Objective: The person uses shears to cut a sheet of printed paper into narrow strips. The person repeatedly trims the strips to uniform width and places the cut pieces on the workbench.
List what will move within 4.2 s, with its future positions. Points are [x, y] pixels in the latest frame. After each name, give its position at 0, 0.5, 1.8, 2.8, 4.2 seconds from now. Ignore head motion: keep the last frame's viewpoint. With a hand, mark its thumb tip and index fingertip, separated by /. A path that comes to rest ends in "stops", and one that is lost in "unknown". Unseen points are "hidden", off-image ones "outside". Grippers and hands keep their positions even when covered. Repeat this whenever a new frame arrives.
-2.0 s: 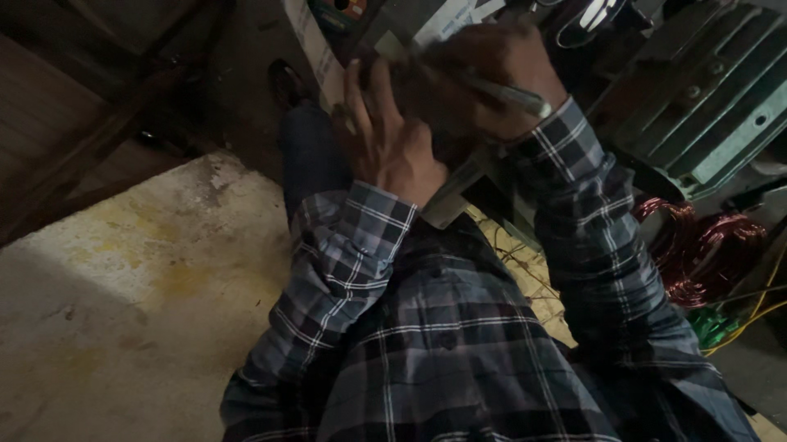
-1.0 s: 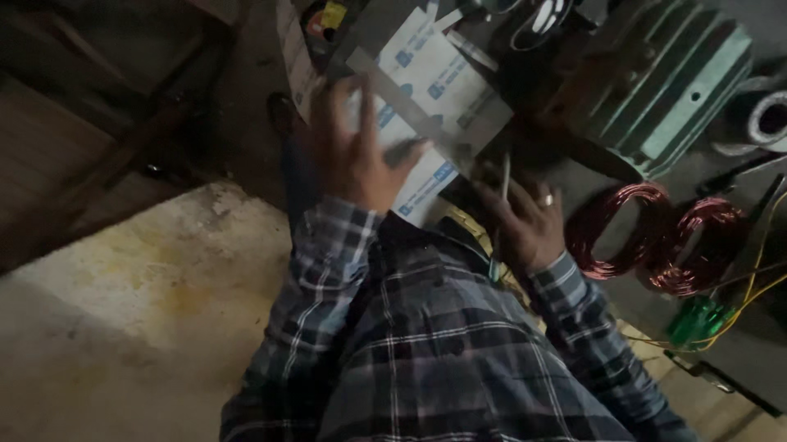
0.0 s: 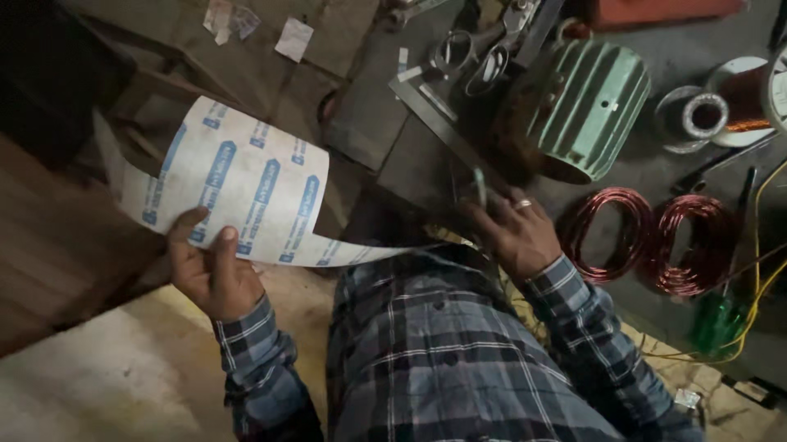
large printed paper sheet: [234, 184] [184, 109] [427, 19] [507, 72] [502, 91]
large metal shears: [494, 49] [494, 49] [613, 235] [509, 249] [508, 247]
steel ruler: [457, 145] [543, 202] stops
pale green pen: [481, 190] [419, 141] hidden hidden hidden
left hand: [226, 229]/[200, 211] [175, 166]/[150, 144] [376, 97]/outside [462, 124]/[454, 25] [460, 138]/[450, 49]
right hand: [487, 227]/[467, 197] [435, 185]/[453, 173] [495, 316]/[508, 275] [507, 303]/[484, 286] [506, 307]/[482, 290]

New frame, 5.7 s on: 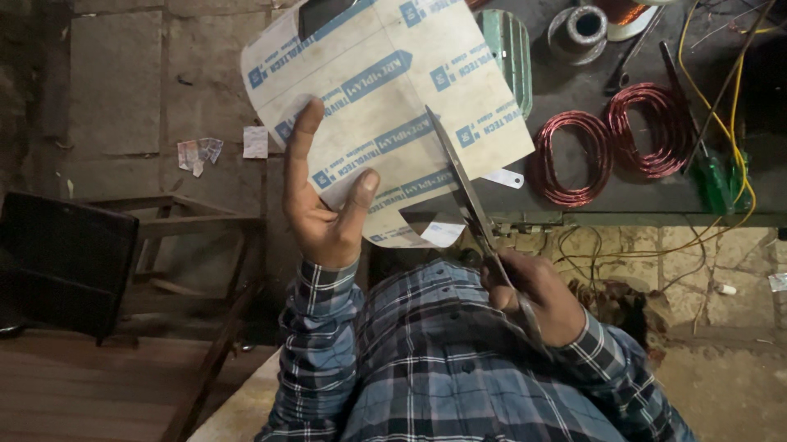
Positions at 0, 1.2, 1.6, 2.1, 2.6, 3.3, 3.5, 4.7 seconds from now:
large printed paper sheet: [381, 113] [384, 116] [403, 139] [408, 139] [401, 141] [416, 170] [416, 170] [394, 185]
large metal shears: [482, 231] [479, 230] [485, 221] [485, 221] [484, 223] [494, 215] [493, 213] [475, 235]
left hand: [368, 173]/[317, 114] [368, 180]/[322, 120] [385, 203]/[343, 138] [387, 202]/[347, 139] [392, 209]/[353, 145] [407, 226]/[378, 164] [406, 225]/[378, 162] [336, 236]/[367, 198]
right hand: [496, 300]/[491, 283] [481, 295]/[482, 280] [488, 290]/[482, 267] [489, 294]/[488, 275] [485, 292]/[485, 275] [495, 289]/[484, 261] [489, 289]/[487, 263] [476, 306]/[478, 297]

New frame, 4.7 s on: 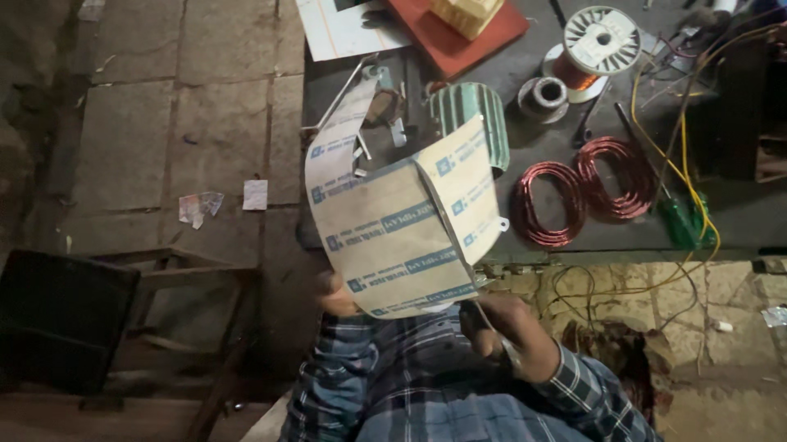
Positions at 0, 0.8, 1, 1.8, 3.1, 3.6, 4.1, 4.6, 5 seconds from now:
large printed paper sheet: [393, 227] [395, 240] [400, 238] [388, 260] [372, 266] [272, 60] [326, 48] [374, 37] [374, 37]
small rectangular printed paper piece: hidden hidden hidden hidden [495, 237] [502, 214] [509, 192] [516, 169] [474, 313]
large metal shears: [467, 270] [476, 297] [485, 316] [457, 291] [460, 281] [554, 290] [548, 297] [642, 266] [657, 227]
left hand: [340, 274]/[369, 239] [340, 268]/[363, 231] [337, 271]/[352, 231] [342, 289]/[362, 255] [351, 271]/[360, 242] [329, 92]/[321, 60] [440, 25]/outside [465, 172]/[492, 127] [466, 310]/[480, 287]
right hand: [470, 337]/[473, 330] [486, 343]/[472, 322] [487, 322]/[474, 302] [473, 348]/[457, 340] [479, 354]/[462, 316] [565, 346]/[538, 349] [537, 345]/[523, 351] [563, 319]/[573, 298] [555, 308]/[575, 299]

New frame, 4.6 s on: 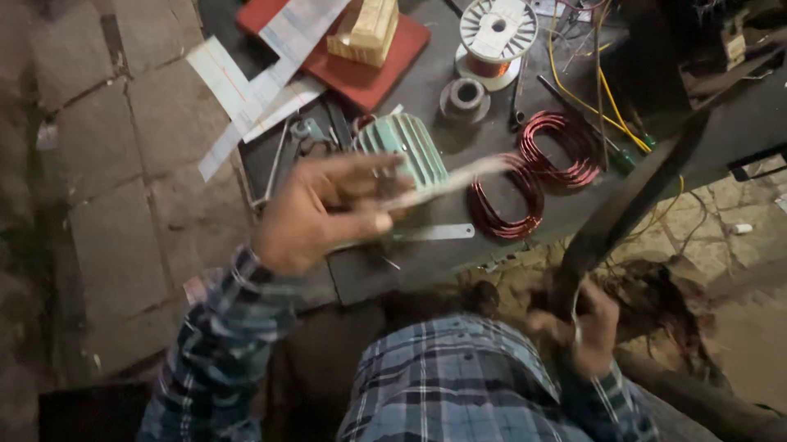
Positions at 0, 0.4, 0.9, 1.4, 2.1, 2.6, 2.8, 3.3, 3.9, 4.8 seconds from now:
small rectangular printed paper piece: [443, 184] [454, 323] [452, 329] [364, 352] [345, 333] [344, 334] [344, 335] [346, 333] [348, 331] [363, 337]
large metal shears: [596, 239] [594, 205] [545, 235] [460, 292] [428, 349] [432, 349] [432, 347] [434, 346] [442, 344] [432, 340]
left hand: [378, 219]/[394, 165] [427, 341]/[441, 309] [471, 383]/[461, 335] [381, 342]/[355, 322] [360, 311]/[341, 299] [356, 314]/[332, 297] [356, 313]/[332, 296] [354, 312]/[332, 295] [357, 311]/[335, 295] [374, 317]/[357, 296]
right hand: [532, 313]/[541, 286] [519, 308]/[537, 292] [501, 334]/[514, 315] [473, 369]/[471, 349] [445, 407]/[457, 404] [435, 407]/[454, 399] [438, 406]/[457, 400] [441, 407]/[457, 398] [444, 410]/[465, 395] [436, 402]/[457, 390]

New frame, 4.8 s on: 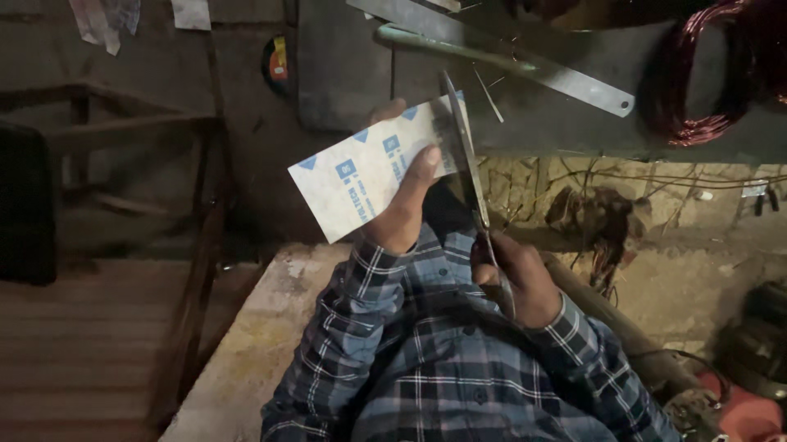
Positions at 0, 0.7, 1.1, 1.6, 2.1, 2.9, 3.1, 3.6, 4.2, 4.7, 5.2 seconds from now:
small rectangular printed paper piece: [375, 166] [351, 154] [366, 152] [368, 151] [368, 150] [376, 157] [376, 158] [363, 143] [380, 147] stops
large metal shears: [477, 199] [499, 225] [481, 222] [484, 217] [483, 211] [478, 198] [475, 195] [497, 197] [484, 224] stops
left hand: [432, 149]/[402, 106] [402, 147]/[367, 103] [422, 140]/[398, 106] [426, 138]/[394, 94] [426, 142]/[398, 107] [437, 146]/[414, 114] [434, 149]/[420, 127] [402, 153]/[357, 110] [417, 150]/[367, 109] [424, 167]/[422, 148] [425, 158]/[410, 130]
right hand: [472, 275]/[480, 261] [517, 290]/[488, 273] [493, 302]/[480, 278] [483, 291]/[483, 275] [482, 296]/[485, 271] [475, 279]/[480, 263] [471, 270]/[480, 263] [509, 275]/[483, 263] [486, 295]/[485, 284] [487, 300]/[483, 280] [487, 306]/[482, 280]

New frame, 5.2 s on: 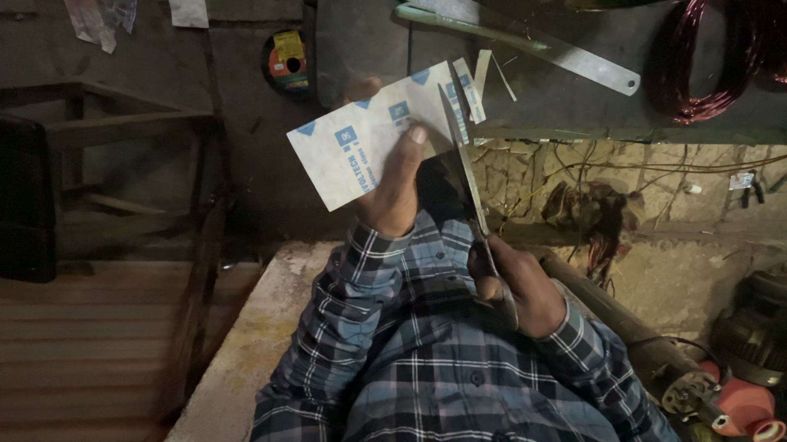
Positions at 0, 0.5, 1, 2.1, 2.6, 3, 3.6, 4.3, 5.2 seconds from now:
small rectangular printed paper piece: [376, 135] [367, 136] [374, 136] [375, 138] [389, 144] [389, 139] [382, 129] [387, 132] [398, 139]
large metal shears: [476, 206] [473, 199] [477, 206] [475, 199] [475, 186] [478, 179] [479, 213] [481, 206] [481, 190]
left hand: [420, 144]/[405, 116] [419, 133]/[364, 90] [420, 141]/[387, 106] [420, 141]/[403, 116] [434, 142]/[409, 111] [420, 146]/[415, 129] [416, 133]/[396, 110] [421, 143]/[403, 115] [431, 147]/[408, 116]
right hand: [481, 289]/[476, 266] [471, 281]/[479, 259] [488, 289]/[470, 264] [467, 280]/[478, 263] [475, 259]/[474, 249] [483, 247]/[478, 248] [485, 280]/[478, 262] [484, 285]/[480, 266] [482, 274]/[482, 255]

